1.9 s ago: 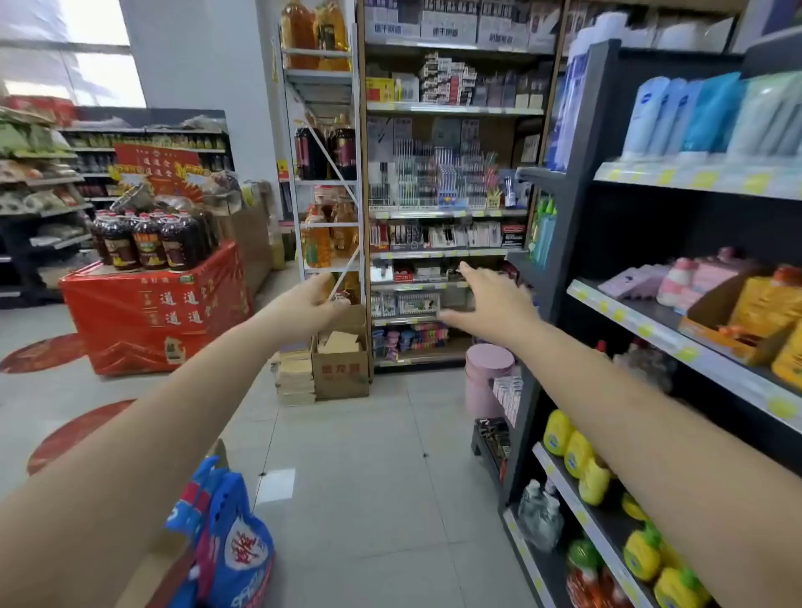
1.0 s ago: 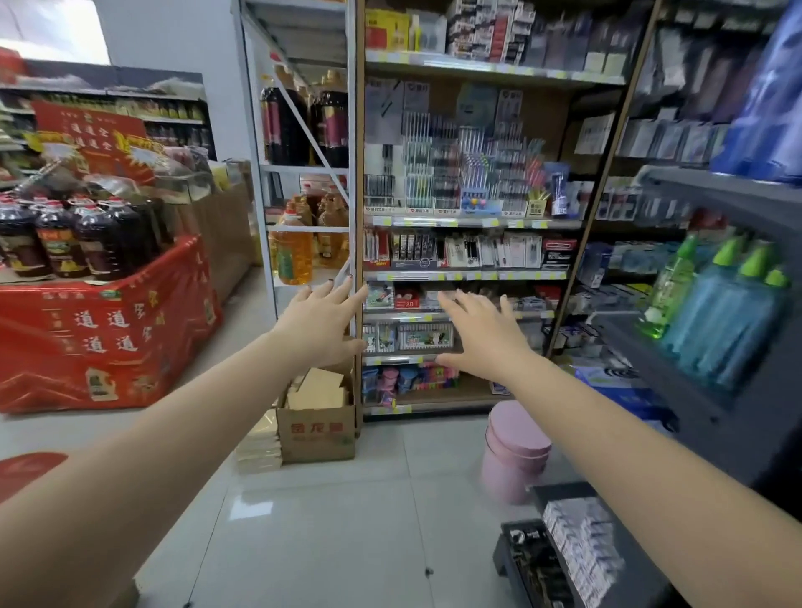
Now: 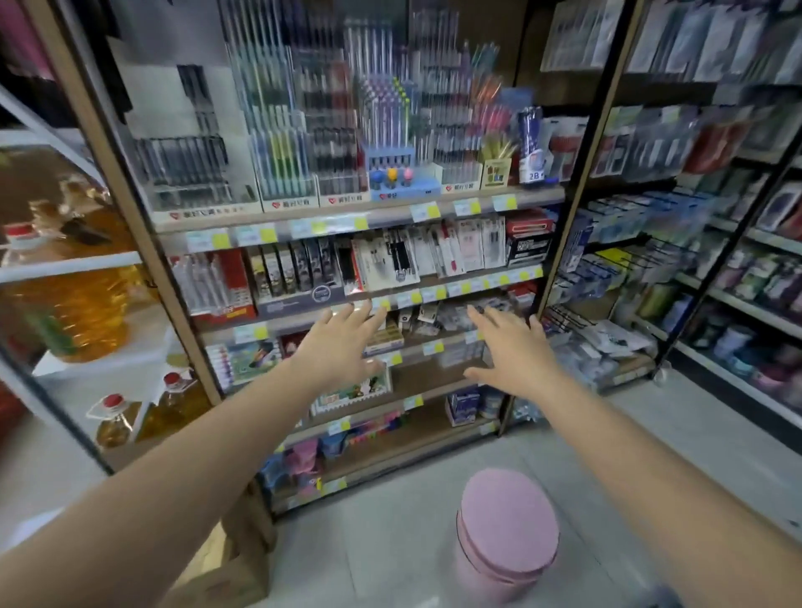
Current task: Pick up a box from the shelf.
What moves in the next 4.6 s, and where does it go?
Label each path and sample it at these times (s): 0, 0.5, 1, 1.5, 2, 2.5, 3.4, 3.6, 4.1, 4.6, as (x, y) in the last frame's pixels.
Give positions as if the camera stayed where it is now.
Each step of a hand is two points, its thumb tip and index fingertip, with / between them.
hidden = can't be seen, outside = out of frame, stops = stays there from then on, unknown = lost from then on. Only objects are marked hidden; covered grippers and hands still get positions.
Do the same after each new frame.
left hand: (388, 356)/(387, 299) (428, 326)/(430, 289) (443, 317)/(450, 290) (452, 326)/(458, 300) (455, 333)/(455, 311) (445, 339)/(438, 315) (423, 322)/(416, 319) (417, 320)/(413, 321) (432, 322)/(433, 323) (442, 326)/(442, 328)
right hand: (459, 363)/(467, 296) (460, 320)/(462, 277) (467, 317)/(471, 285) (466, 319)/(464, 289) (469, 328)/(463, 306) (468, 328)/(458, 302) (472, 318)/(465, 295) (468, 321)/(461, 298) (452, 313)/(448, 286) (463, 317)/(458, 297)

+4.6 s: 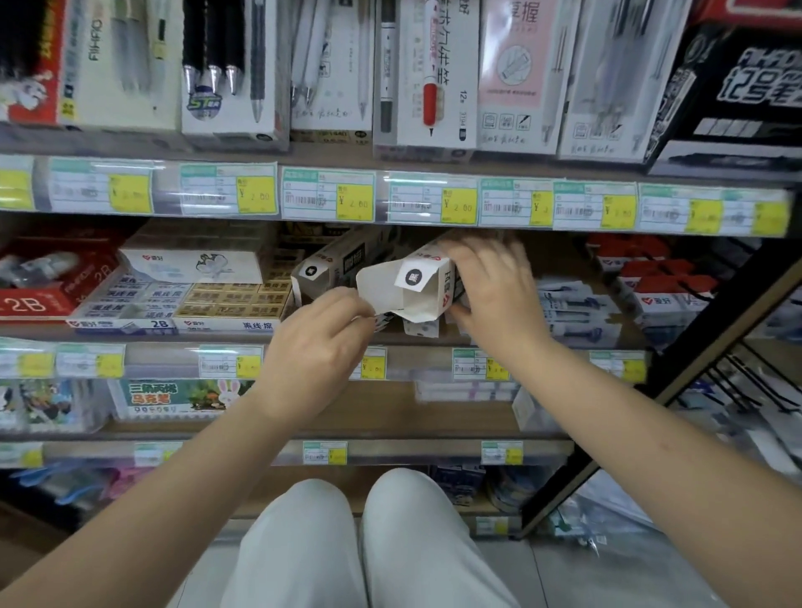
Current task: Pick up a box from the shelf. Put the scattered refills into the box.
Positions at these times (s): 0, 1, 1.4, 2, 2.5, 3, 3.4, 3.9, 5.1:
white and black refill carton: (422, 282) (463, 364) (481, 355) (471, 340) (459, 346) (425, 351) (424, 356) (432, 381) (487, 488)
small bunch of packaged pen refills: (566, 301) (566, 301) (566, 301) (540, 307) (537, 305) (519, 309) (518, 304) (514, 281) (660, 407)
left hand: (360, 316)/(361, 324) (463, 419)/(462, 414) (524, 387)/(483, 363) (502, 361)/(470, 319) (484, 359)/(465, 316) (453, 373)/(438, 325) (455, 376)/(442, 329) (462, 401)/(443, 350) (492, 504)/(492, 458)
right hand: (452, 309)/(447, 247) (460, 410)/(472, 322) (541, 320)/(531, 265) (530, 323)/(501, 282) (528, 316)/(514, 275) (523, 327)/(506, 277) (524, 315)/(510, 298) (511, 286)/(495, 255) (559, 284)/(561, 289)

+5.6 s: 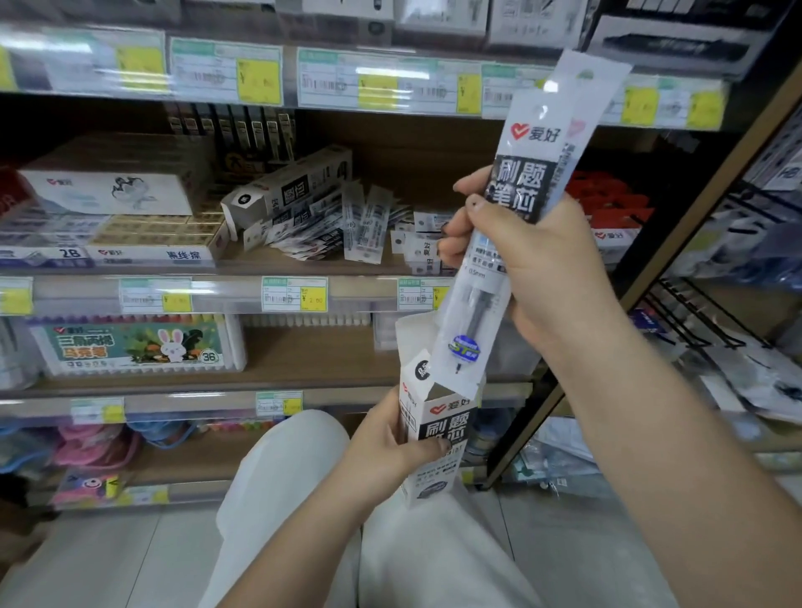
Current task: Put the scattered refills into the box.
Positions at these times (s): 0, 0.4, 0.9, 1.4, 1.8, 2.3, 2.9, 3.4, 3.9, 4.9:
white and black refill carton: (435, 424) (430, 424) (433, 426) (438, 427) (438, 424) (429, 424) (426, 398) (430, 399) (432, 394) (421, 381)
small bunch of packaged pen refills: (514, 226) (515, 223) (493, 238) (470, 264) (455, 256) (440, 345) (437, 343) hidden hidden hidden
larger bunch of packaged pen refills: (424, 251) (424, 251) (424, 251) (424, 251) (424, 251) (424, 251) (424, 251) (424, 251) (424, 251) (463, 243)
left hand: (444, 446)/(444, 396) (441, 447)/(438, 394) (442, 446)/(441, 396) (448, 443)/(443, 398) (450, 437)/(447, 395) (441, 435)/(437, 393) (436, 413)/(430, 368) (442, 410)/(437, 367) (444, 410)/(438, 370) (429, 388)/(428, 354)
right hand: (467, 201)/(458, 189) (460, 211)/(450, 191) (443, 229)/(428, 204) (418, 252)/(419, 238) (405, 254)/(406, 243) (395, 335)/(411, 296) (435, 301)/(437, 308) (419, 342)/(426, 330) (426, 336)/(430, 330) (453, 254)/(441, 232)

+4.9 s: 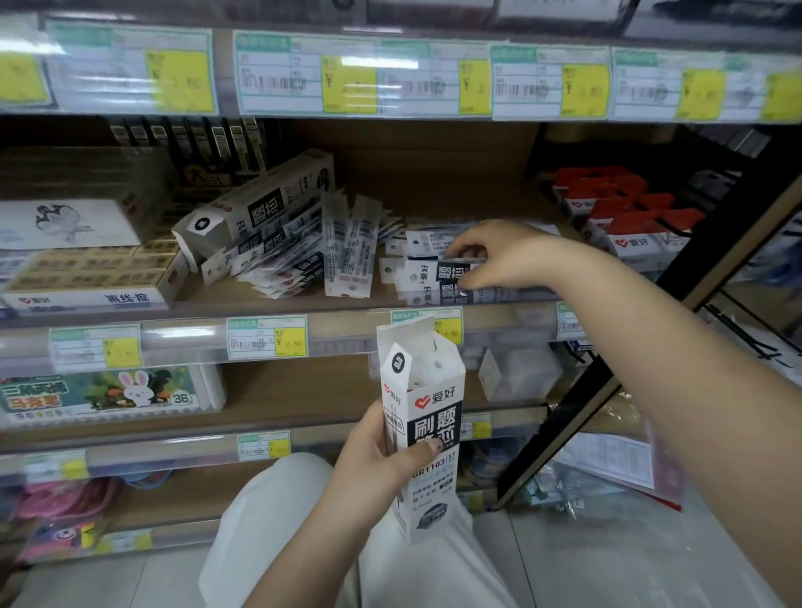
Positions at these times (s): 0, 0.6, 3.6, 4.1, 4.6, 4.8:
white and black refill carton: (424, 436) (421, 435) (442, 472) (445, 472) (448, 472) (443, 468)
larger bunch of packaged pen refills: (470, 276) (475, 273) (525, 259) (523, 251) (520, 241) (507, 241)
left hand: (434, 444)/(431, 401) (435, 442)/(427, 400) (398, 391)/(416, 360) unknown
right hand: (455, 277)/(440, 250) (454, 268)/(441, 236) (533, 213)/(544, 192) unknown

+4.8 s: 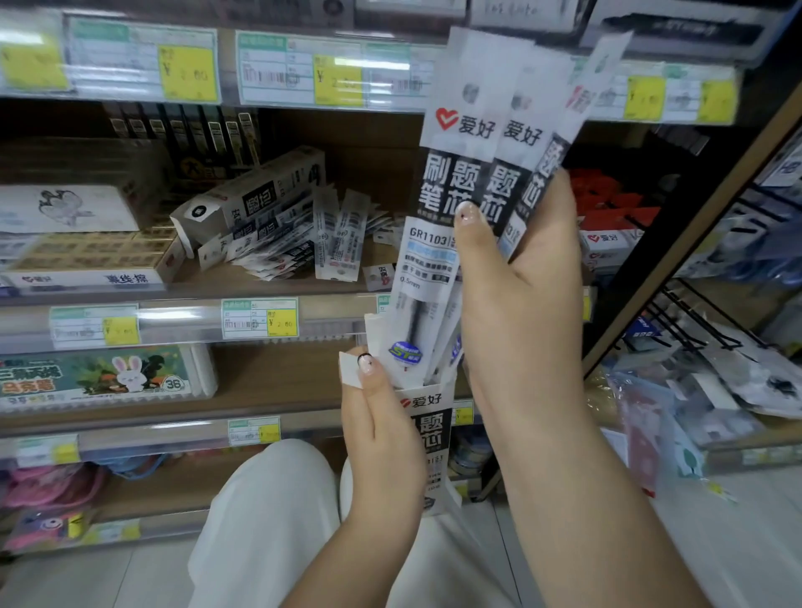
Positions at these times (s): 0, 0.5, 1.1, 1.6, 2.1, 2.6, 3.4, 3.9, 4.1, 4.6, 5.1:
larger bunch of packaged pen refills: (470, 213) (474, 226) (454, 226) (476, 216) (432, 229) (461, 244) (435, 236) (428, 249) (427, 248) (413, 276) (404, 279)
left hand: (359, 348)/(390, 333) (375, 351)/(404, 333) (383, 354)/(408, 329) (386, 357)/(414, 341) (397, 349)/(422, 361) (371, 352)/(409, 351) (375, 343)/(409, 343) (392, 350)/(418, 346) (398, 345)/(418, 344) (401, 351)/(421, 332) (432, 311)/(399, 255)
right hand: (459, 208)/(484, 141) (449, 232)/(473, 175) (430, 231)/(444, 176) (463, 230)/(486, 159) (413, 238)/(431, 159) (442, 253)/(467, 175) (411, 257)/(427, 183) (412, 267)/(418, 208) (407, 268)/(414, 211) (424, 247)/(419, 205) (406, 253)/(377, 246)

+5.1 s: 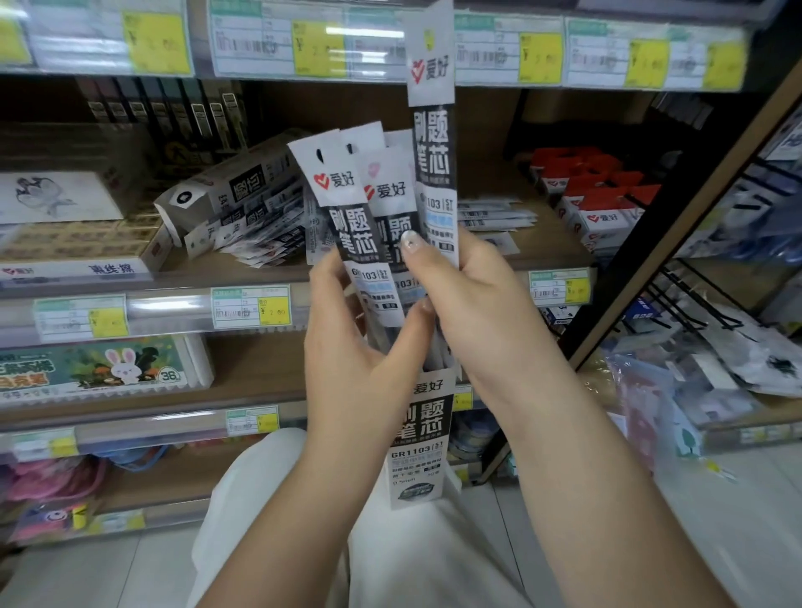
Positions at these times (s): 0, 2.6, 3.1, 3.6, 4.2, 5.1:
larger bunch of packaged pen refills: (395, 261) (432, 322) (429, 323) (420, 337) (420, 334) (416, 352)
left hand: (425, 294)/(390, 236) (448, 342)/(445, 298) (435, 349)/(411, 298) (449, 366)/(413, 310) (453, 364)/(433, 296) (456, 375)/(421, 332)

